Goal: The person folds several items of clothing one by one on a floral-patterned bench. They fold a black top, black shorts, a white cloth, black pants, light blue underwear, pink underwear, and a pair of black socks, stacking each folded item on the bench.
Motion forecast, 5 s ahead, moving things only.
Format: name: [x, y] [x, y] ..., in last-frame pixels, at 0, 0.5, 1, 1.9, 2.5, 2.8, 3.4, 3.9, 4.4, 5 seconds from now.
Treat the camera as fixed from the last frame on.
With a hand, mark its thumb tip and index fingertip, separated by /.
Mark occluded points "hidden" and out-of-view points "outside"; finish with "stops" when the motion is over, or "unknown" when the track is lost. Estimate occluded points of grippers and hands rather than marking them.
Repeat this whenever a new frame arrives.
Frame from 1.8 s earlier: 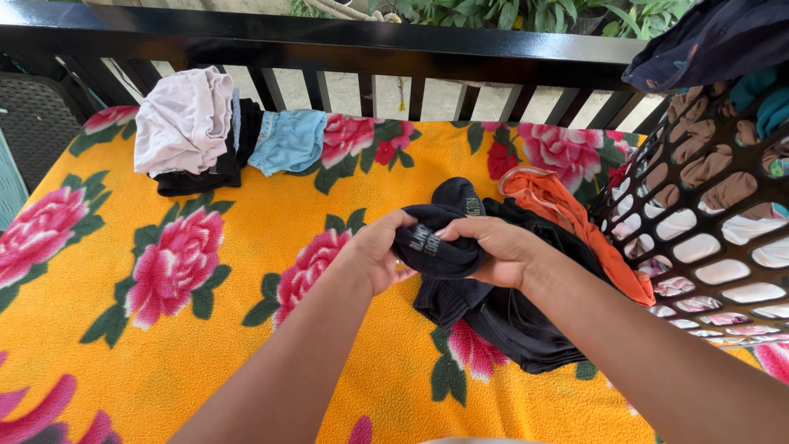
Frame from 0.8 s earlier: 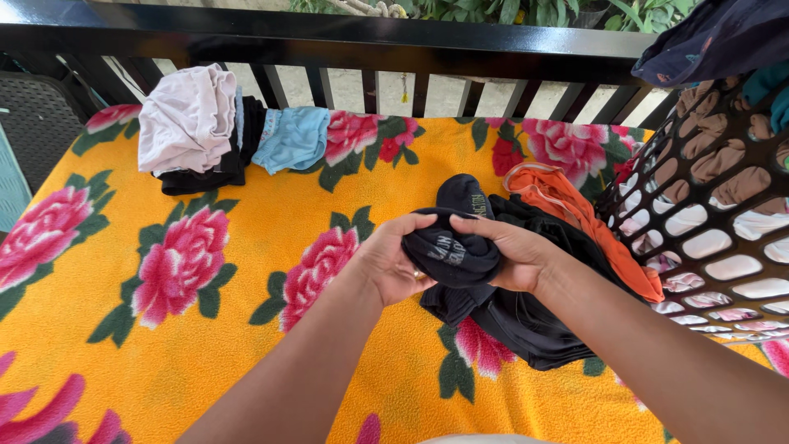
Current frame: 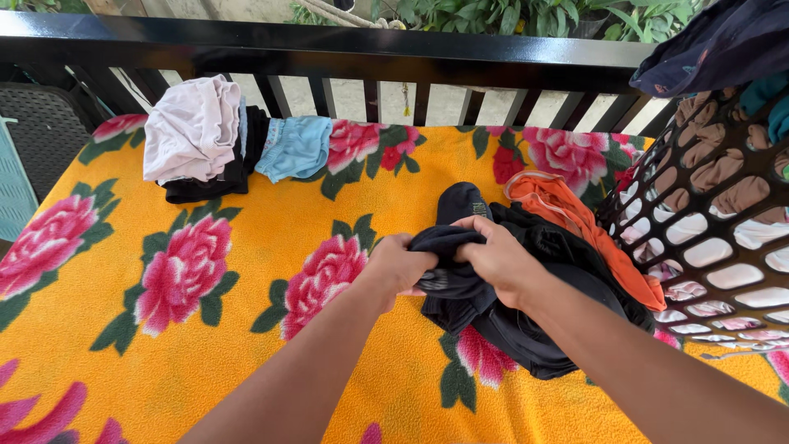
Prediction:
dark sock with white lettering: [449, 261] [454, 252] [427, 248] [432, 234] [439, 271] [426, 265] [430, 255] [414, 246] [432, 256] [417, 228]
left hand: [432, 257]/[429, 251] [435, 249]/[447, 240] [433, 239]/[434, 233] [376, 217]/[372, 226] [381, 260]/[359, 253] [388, 263]/[374, 239] [404, 251]/[376, 222] [386, 233]/[361, 207] [386, 251]/[359, 233] [351, 214]/[348, 211]
right hand: [452, 252]/[443, 233] [476, 237]/[456, 226] [458, 235]/[457, 232] [516, 195]/[506, 197] [504, 232]/[517, 217] [432, 290]/[435, 282] [428, 279]/[430, 254] [452, 244]/[466, 223] [482, 242]/[488, 214] [503, 188]/[512, 211]

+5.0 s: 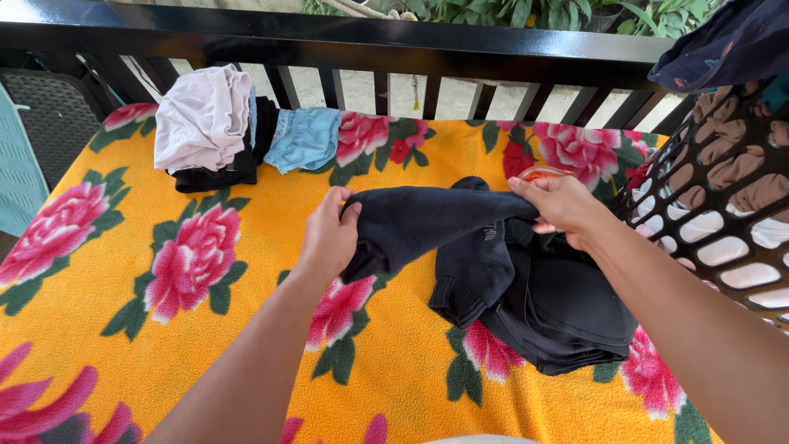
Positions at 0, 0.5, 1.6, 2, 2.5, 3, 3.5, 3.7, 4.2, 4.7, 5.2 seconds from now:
dark sock with white lettering: [425, 222] [428, 256] [436, 237] [438, 228] [411, 208] [412, 228] [412, 228] [412, 228] hidden hidden hidden
dark sock with yellow-green Burlington lettering: [473, 261] [473, 261] [473, 261] [473, 261] [473, 261] [469, 247] [477, 186] [432, 181] [409, 228] [380, 231] [389, 232]
left hand: [359, 207]/[357, 204] [354, 237]/[343, 246] [348, 240]/[343, 240] [373, 263]/[353, 230] [327, 226]/[311, 211] [353, 227]/[336, 235] [388, 227]/[375, 217] [388, 196]/[407, 198] [367, 245]/[368, 241] [345, 265]/[323, 269] [343, 265]/[315, 240]
right hand: [513, 184]/[521, 206] [496, 199]/[498, 217] [512, 204]/[512, 210] [507, 205]/[498, 194] [486, 153]/[489, 152] [490, 216]/[497, 215] [533, 160]/[517, 157] [494, 165]/[476, 157] [482, 182]/[476, 175] [443, 190]/[447, 182] [458, 202]/[457, 172]

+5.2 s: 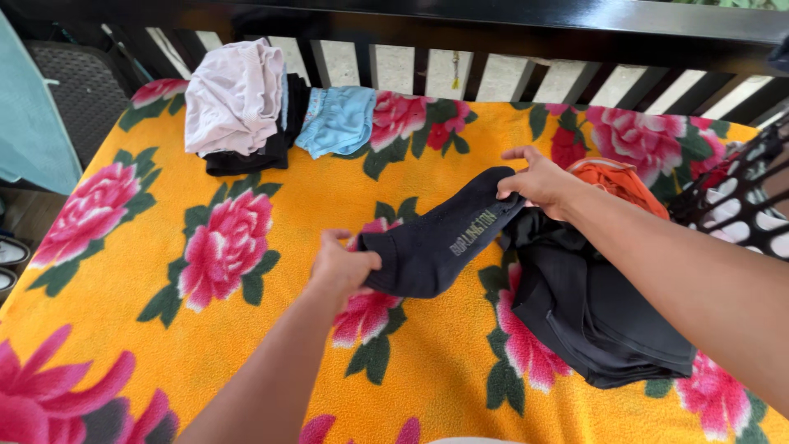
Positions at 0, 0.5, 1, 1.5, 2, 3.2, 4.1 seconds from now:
dark sock with white lettering: hidden hidden hidden [439, 296] [417, 280] [404, 250] [407, 219]
dark sock with yellow-green Burlington lettering: [438, 241] [416, 248] [408, 245] [409, 242] [400, 232] [401, 209] [401, 194]
left hand: [375, 260]/[345, 230] [387, 168]/[367, 126] [430, 318]/[428, 270] [442, 319]/[420, 296] [413, 274]/[399, 294] [401, 236]/[391, 238] [399, 211]/[383, 205]
right hand: [500, 195]/[500, 160] [471, 295]/[476, 267] [502, 285]/[475, 256] [461, 305]/[449, 285] [444, 305]/[422, 274] [416, 263]/[405, 227] [418, 208]/[411, 196]

